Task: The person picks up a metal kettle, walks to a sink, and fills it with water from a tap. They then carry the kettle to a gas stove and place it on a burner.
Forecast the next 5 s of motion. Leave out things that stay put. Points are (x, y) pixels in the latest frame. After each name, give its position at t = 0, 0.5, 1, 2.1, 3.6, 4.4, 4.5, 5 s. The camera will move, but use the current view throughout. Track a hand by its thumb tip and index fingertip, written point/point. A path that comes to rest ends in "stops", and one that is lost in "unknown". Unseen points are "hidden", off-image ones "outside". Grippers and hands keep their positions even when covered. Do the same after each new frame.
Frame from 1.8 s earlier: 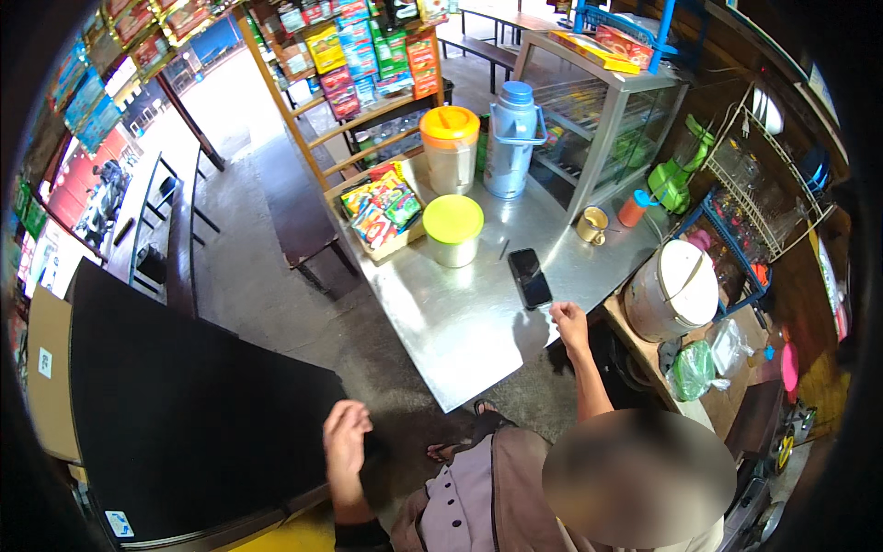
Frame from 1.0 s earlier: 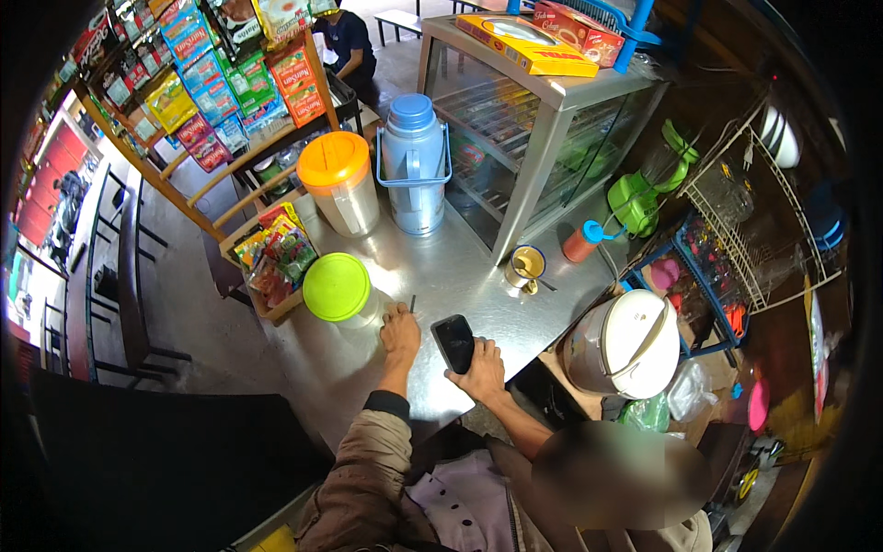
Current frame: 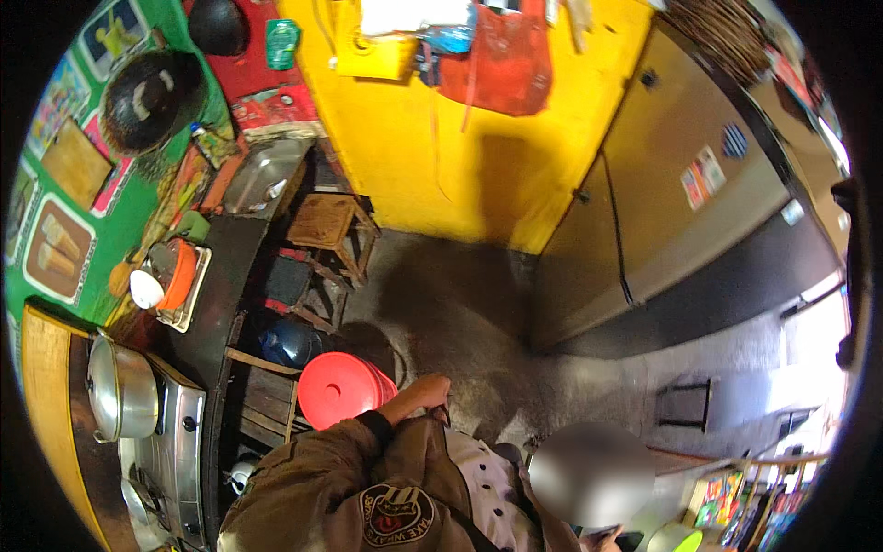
small thin dark stick: (447, 413) (412, 322) (333, 247) hidden hidden hidden hidden hidden
metal kettle with black handle: (243, 477) (243, 477) (243, 477) (243, 477) (262, 433) (284, 178) (274, 176) (260, 188)
round kettle lid with black knob: hidden (243, 483) (243, 483) (243, 483) (264, 417) (275, 165) (264, 162) (260, 183)
left hand: (443, 397)/(442, 394) (414, 333)/(411, 332) (344, 259)/(340, 265) (295, 447)/(297, 446) (283, 470)/(277, 470) (271, 213)/(273, 215) (258, 202)/(261, 204) (203, 141)/(201, 143)
right hand: (616, 528)/(611, 548) (536, 347)/(537, 345) (339, 230)/(337, 230) (341, 308)/(341, 311) (245, 390)/(251, 392) (268, 139)/(273, 144) (258, 137)/(263, 140) (259, 168)/(263, 171)

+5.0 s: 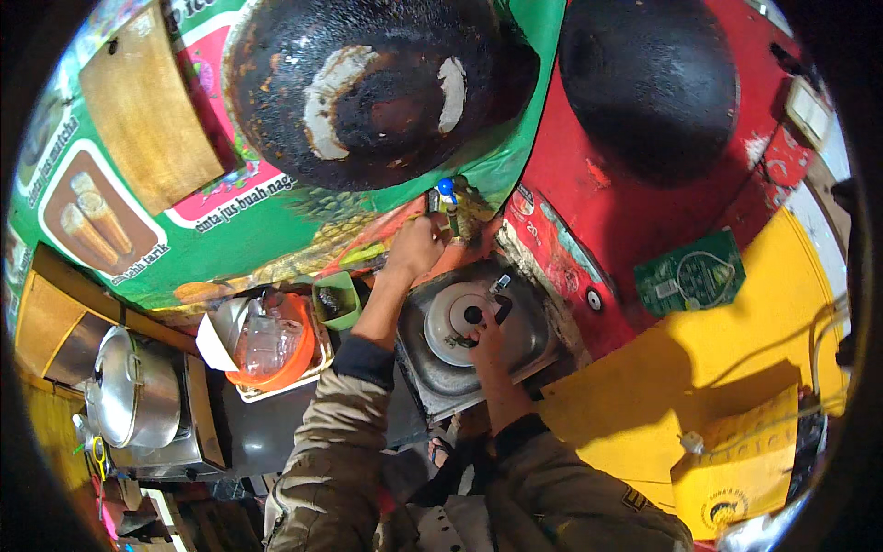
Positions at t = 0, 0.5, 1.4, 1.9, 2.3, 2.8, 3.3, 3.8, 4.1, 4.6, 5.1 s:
metal kettle with black handle: (465, 324) (464, 312) (477, 313) (447, 335) (450, 330) (469, 335) (468, 330) (468, 323) (467, 325) (456, 316) (454, 319)
round kettle lid with black knob: (470, 315) (465, 307) (475, 307) (472, 316) (469, 324) (466, 334) (468, 331) (467, 325) (466, 326) (454, 317) (457, 317)
steel wool scrubber: (330, 299) (330, 299) (330, 299) (329, 297) (332, 275) (450, 307) (448, 306) hidden hidden hidden hidden
left hand: (449, 234)/(444, 228) (477, 191)/(468, 188) (451, 297)/(445, 303) (442, 330)/(439, 325) (437, 331)/(430, 334) (442, 318)/(430, 328) (444, 315)/(435, 324) (440, 314)/(431, 326) (442, 313)/(425, 326) (425, 310)/(418, 331) (467, 351)/(450, 329)
right hand: (486, 311)/(487, 318) (475, 321)/(474, 333) (445, 285)/(446, 291) (332, 304)/(336, 295) (340, 280)/(341, 270) (450, 308)/(448, 303) (445, 308)/(440, 308) (467, 305)/(462, 302) (486, 313)/(478, 304) (497, 328)/(487, 329) (501, 316)/(498, 314)

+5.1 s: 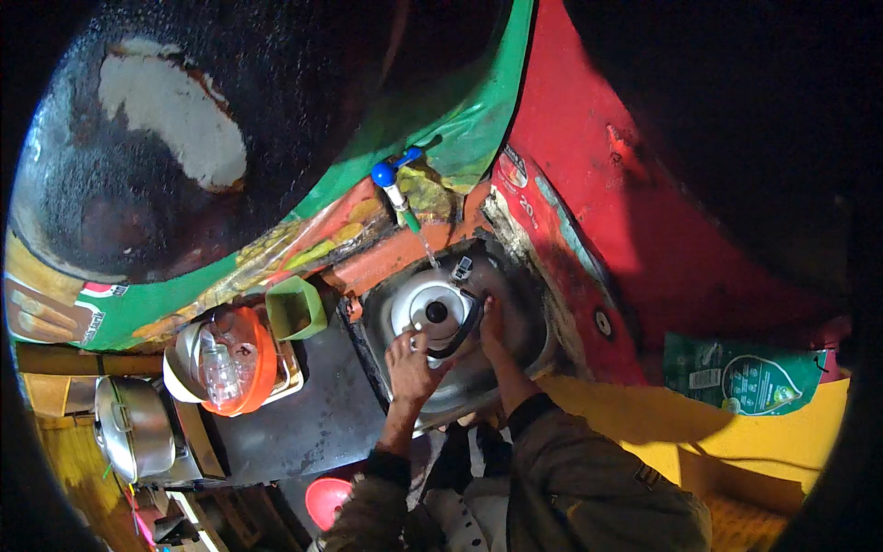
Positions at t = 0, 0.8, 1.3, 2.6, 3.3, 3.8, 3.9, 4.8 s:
metal kettle with black handle: (433, 313) (426, 318) (433, 316) (432, 317) (445, 310) (439, 305) (445, 295) (473, 278)
round kettle lid with black knob: (436, 312) (429, 315) (430, 312) (432, 317) (441, 310) (428, 301) (427, 286) (454, 257)
steel wool scrubber: hidden hidden hidden (421, 294) (298, 300) (291, 309) stops
left hand: (446, 357)/(426, 333) (419, 326)/(426, 345) (418, 300)/(413, 295) (403, 318)/(407, 318) (430, 326)/(417, 317) (410, 286)/(406, 285) (408, 270)/(408, 265) (445, 237)/(439, 226)
right hand: (494, 299)/(491, 294) (465, 291)/(468, 279) (469, 297)/(470, 292) (433, 304)/(427, 291) (297, 309)/(289, 290) (421, 226)/(423, 233) (430, 218)/(431, 223) (481, 212)/(495, 205)

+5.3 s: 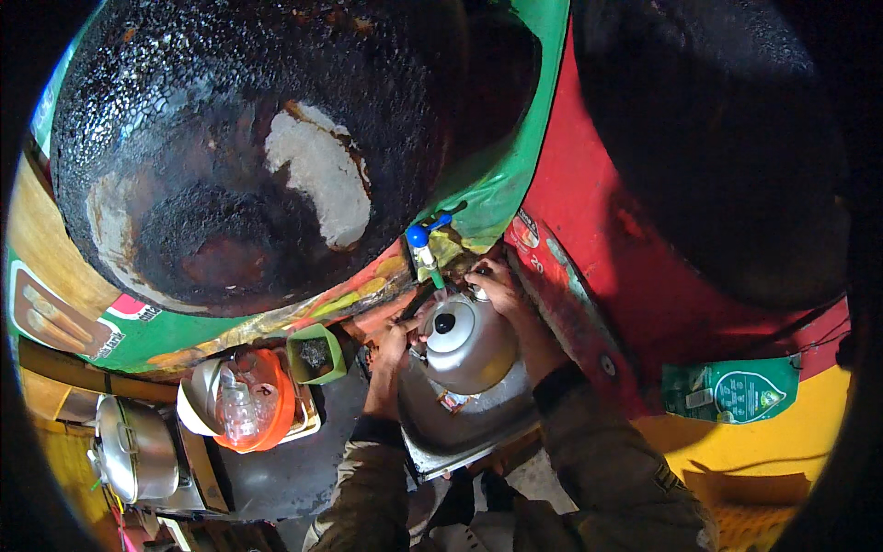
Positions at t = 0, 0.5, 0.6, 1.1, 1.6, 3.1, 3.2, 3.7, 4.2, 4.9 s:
metal kettle with black handle: (469, 342) (446, 354) (442, 351) (448, 323) (433, 315) (475, 344) (473, 344) (461, 351) (445, 348) (473, 312)
round kettle lid with black knob: (447, 324) (435, 346) (437, 343) (436, 310) (426, 317) (475, 342) (473, 342) (455, 352) (491, 319) (540, 315)
left hand: (418, 315)/(419, 322) (414, 358)/(416, 361) (417, 358)/(421, 361) (408, 330)/(432, 336) (396, 332)/(408, 332) (449, 325)/(449, 340) (449, 321)/(447, 336) (433, 334)/(430, 342) (408, 339)/(417, 330) (416, 309)/(416, 323)
right hand: (467, 279)/(473, 274) (426, 306)/(430, 291) (432, 300)/(436, 293) (498, 311)/(490, 311) (468, 270)/(467, 263) (443, 294)/(447, 278) (443, 295)/(449, 276) (458, 361)/(455, 339) (487, 324)/(492, 311) (552, 302)/(549, 301)

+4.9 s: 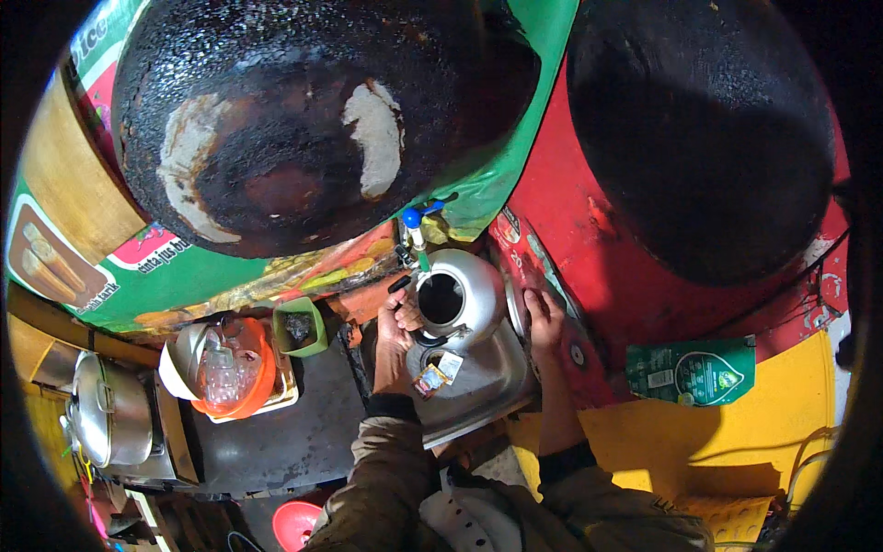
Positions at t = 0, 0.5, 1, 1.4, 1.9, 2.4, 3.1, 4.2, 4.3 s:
metal kettle with black handle: (454, 298) (445, 305) (385, 342) (390, 352) (407, 342) (416, 336) (423, 340) stops
round kettle lid with black knob: (516, 305) (519, 312) (442, 295) (416, 278) (435, 283) (490, 343) (458, 332) (462, 335) (472, 330)
left hand: (401, 291)/(399, 303) (401, 287)/(399, 298) (387, 328)/(386, 332) (383, 346)/(385, 346) (400, 333)/(399, 336) (419, 315)/(421, 320) (417, 317)/(421, 326) (435, 315)/(433, 326) (434, 323)/(427, 329)
right hand: (528, 293)/(525, 293) (557, 298)/(521, 289) (453, 287)/(449, 282) (413, 278)/(426, 262) (440, 289)/(431, 271) (507, 326)/(507, 322) (443, 318)/(420, 286) (453, 312)/(434, 273) (462, 315)/(451, 280)

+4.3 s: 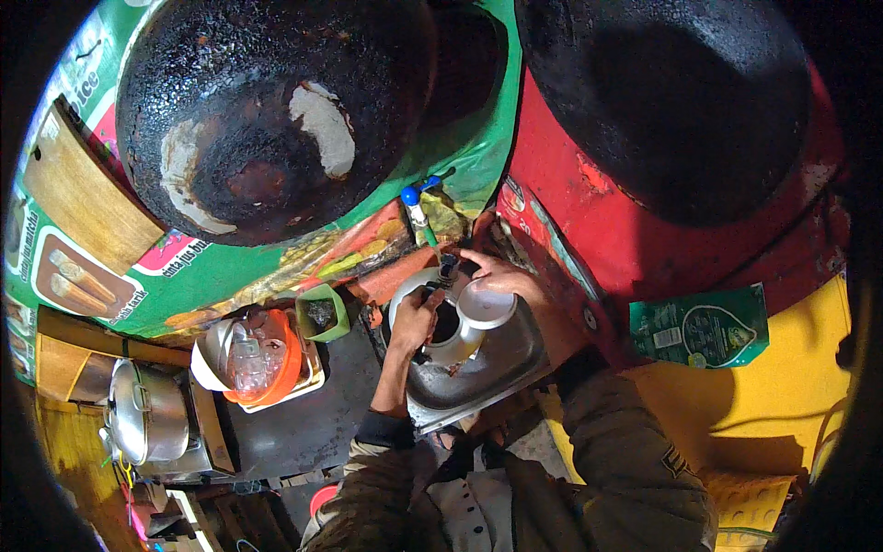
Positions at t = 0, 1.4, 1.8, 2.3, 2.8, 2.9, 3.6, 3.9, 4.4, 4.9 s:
metal kettle with black handle: (436, 319) (404, 346) (384, 338) (373, 306) (365, 300) (364, 302) (354, 310) (355, 312) (359, 313) (440, 315)
round kettle lid with black knob: (487, 302) (461, 330) (441, 380) (415, 390) (416, 392) (416, 392) (417, 394) (421, 397) (424, 396) (446, 371)
left hand: (444, 296)/(440, 303) (468, 296)/(480, 256) (466, 292)/(469, 266) (465, 288)/(465, 272) (458, 294)/(455, 287) (457, 295)/(453, 291) (446, 304)/(442, 300) (447, 310)/(443, 305) (453, 311)/(449, 307) (453, 284)/(456, 256)
right hand: (476, 288)/(462, 254) (454, 314)/(446, 292) (440, 363)/(434, 325) (406, 368)/(397, 343) unknown

